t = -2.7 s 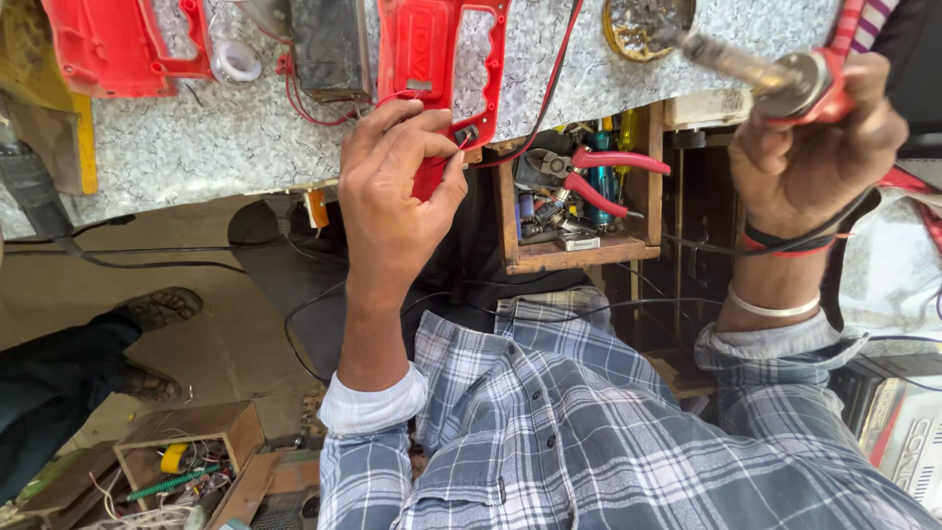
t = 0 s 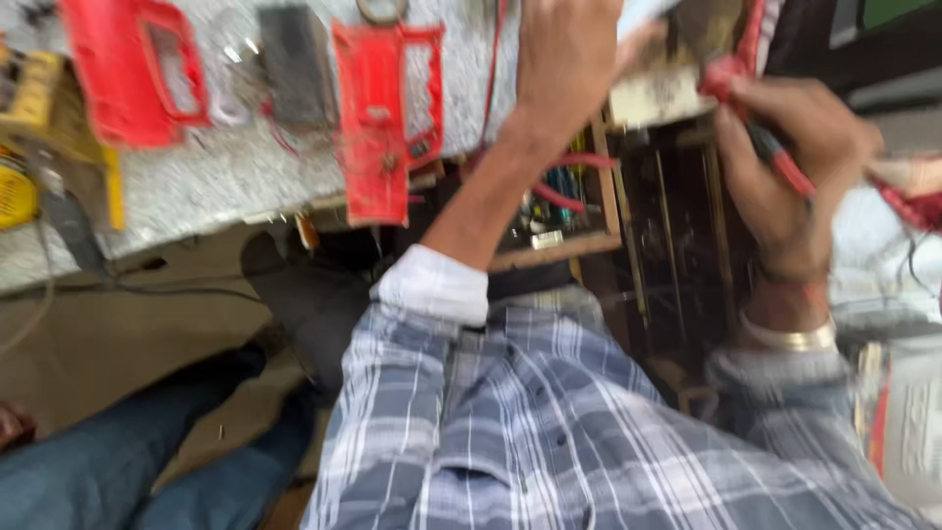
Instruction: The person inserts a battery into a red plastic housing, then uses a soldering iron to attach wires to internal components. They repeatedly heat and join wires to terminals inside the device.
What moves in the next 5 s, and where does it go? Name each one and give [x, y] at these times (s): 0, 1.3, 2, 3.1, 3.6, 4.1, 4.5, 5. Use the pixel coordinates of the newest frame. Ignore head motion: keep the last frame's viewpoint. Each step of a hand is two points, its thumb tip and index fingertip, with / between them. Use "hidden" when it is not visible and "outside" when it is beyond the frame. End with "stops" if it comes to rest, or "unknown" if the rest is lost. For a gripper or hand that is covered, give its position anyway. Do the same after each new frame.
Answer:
red soldering iron: [732, 85] [646, 122] [616, 110] [602, 108] [603, 108] [638, 78] [659, 79] [661, 87]
small white solder spool: [228, 106] [215, 156] [301, 190] [352, 177] [355, 176] [225, 162] [218, 165] [218, 165]
right hand: [727, 129]/[734, 106] [695, 114]/[676, 125] [667, 103]/[649, 112] [650, 93]/[631, 112] [651, 95]/[632, 115] [687, 78]/[668, 95] [704, 81]/[688, 96] [708, 89]/[693, 103]

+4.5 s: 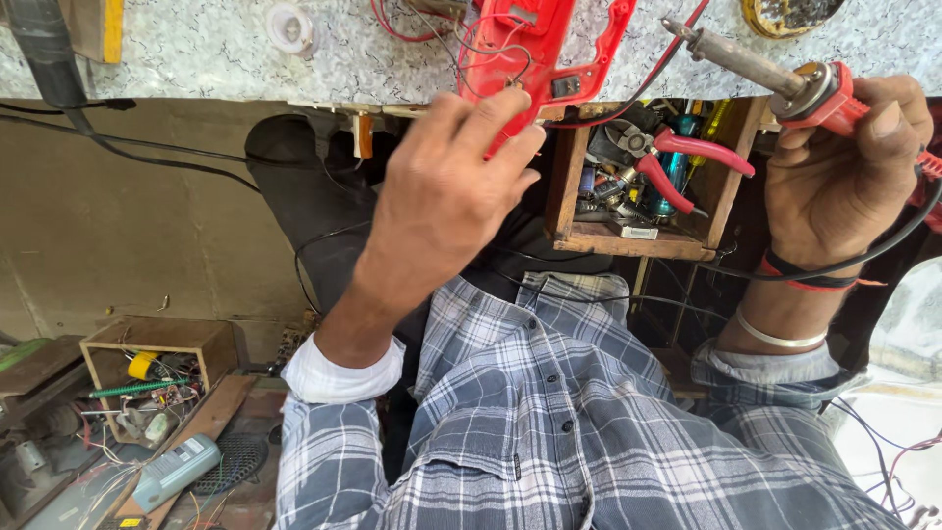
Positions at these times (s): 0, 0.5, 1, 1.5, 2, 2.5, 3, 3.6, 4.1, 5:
red soldering iron: [824, 97] [817, 106] [743, 156] [709, 172] [692, 183] [690, 182] [685, 184] [667, 196] [668, 194] [720, 177]
left hand: [525, 175]/[525, 133] [513, 162]/[530, 120] [557, 70]/[566, 52] [553, 70]/[574, 45] [537, 67]/[573, 30] [534, 63]/[575, 26] [537, 68]/[576, 29] [551, 80]/[580, 34] [551, 81]/[580, 33] [536, 66]/[570, 39]
right hand: [879, 121]/[844, 129] [874, 131]/[842, 137] [795, 186]/[779, 172] [747, 211]/[746, 176] [713, 223]/[729, 191] [708, 221]/[727, 188] [707, 219]/[721, 189] [682, 235]/[698, 206] [688, 236]/[698, 207] [743, 225]/[759, 194]

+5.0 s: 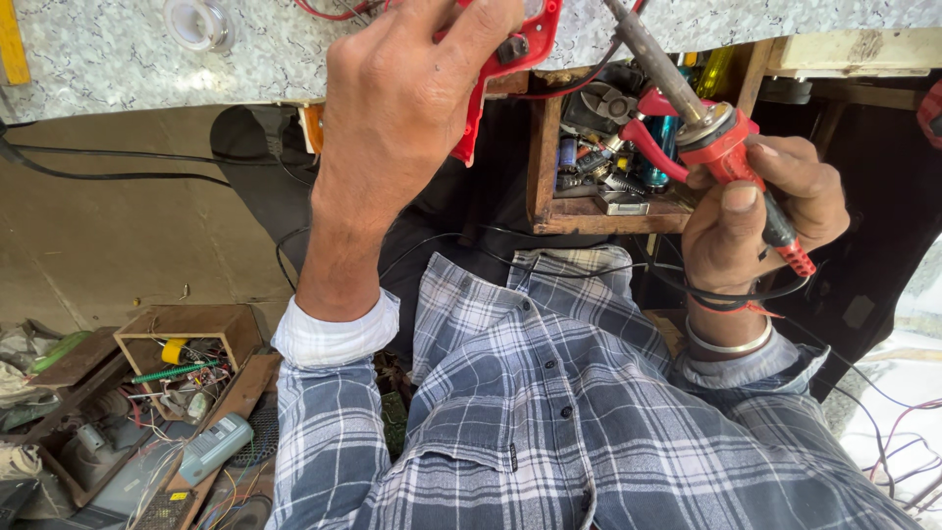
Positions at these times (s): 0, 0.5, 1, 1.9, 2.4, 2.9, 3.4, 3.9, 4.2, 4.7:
red soldering iron: [717, 141] [723, 137] [724, 128] [896, 32] outside hidden hidden hidden hidden hidden
left hand: [483, 34]/[513, 0] [476, 37]/[504, 11] [475, 32]/[500, 8] [484, 16]/outside [477, 29]/outside [295, 58]/[249, 22] outside outside [408, 34]/outside [460, 75]/[419, 8]
right hand: [742, 199]/[765, 158] [749, 190]/[769, 154] [749, 183]/[768, 149] [884, 103]/[925, 61] outside outside outside outside outside outside

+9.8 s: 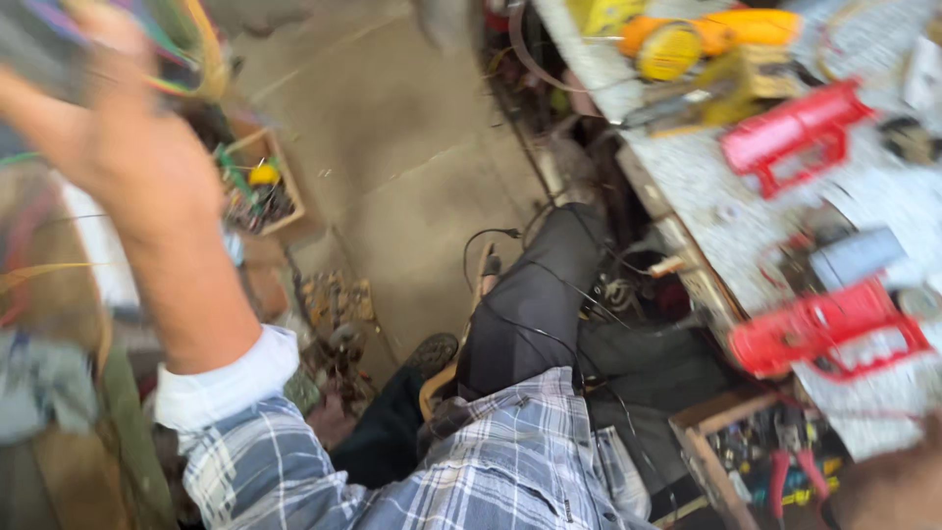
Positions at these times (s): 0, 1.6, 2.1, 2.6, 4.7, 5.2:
bundle of multicolored wires: [155, 52] [543, 16] [562, 31] hidden hidden hidden
thin black wire: hidden hidden hidden hidden [836, 298] outside

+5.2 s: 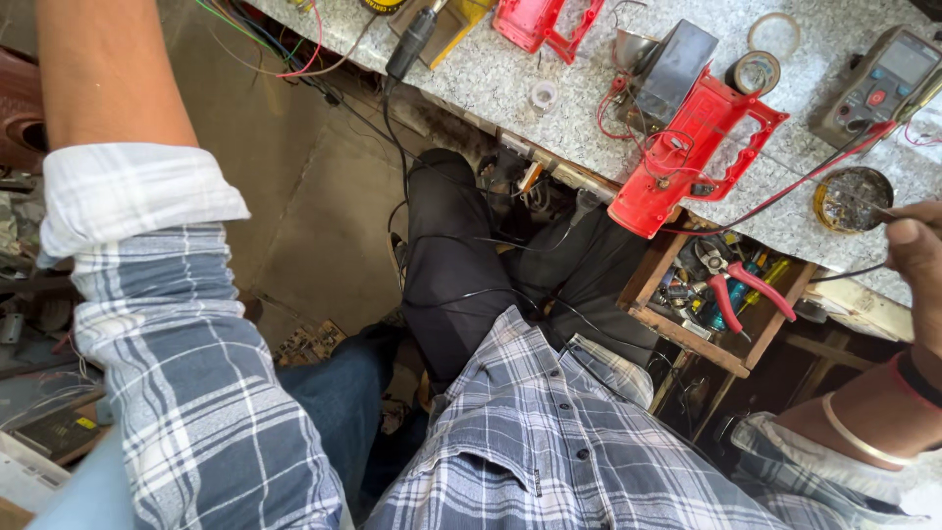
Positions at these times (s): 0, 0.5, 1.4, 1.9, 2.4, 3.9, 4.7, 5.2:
red-handled cutting pliers: [726, 274] [728, 280] [733, 291] [662, 278] [590, 242] [606, 245] [718, 344] [758, 279]
thin black wire: [868, 211] [679, 194] [619, 156] [606, 194] [590, 209] [641, 241] [369, 95] hidden
right hand: [897, 234]/[889, 237] [716, 210]/[713, 189] [724, 322]/[758, 290] [644, 306]/[631, 298] [573, 282]/[555, 243] [589, 246]/[603, 232] [717, 361]/[706, 325] [730, 297]/[764, 266]

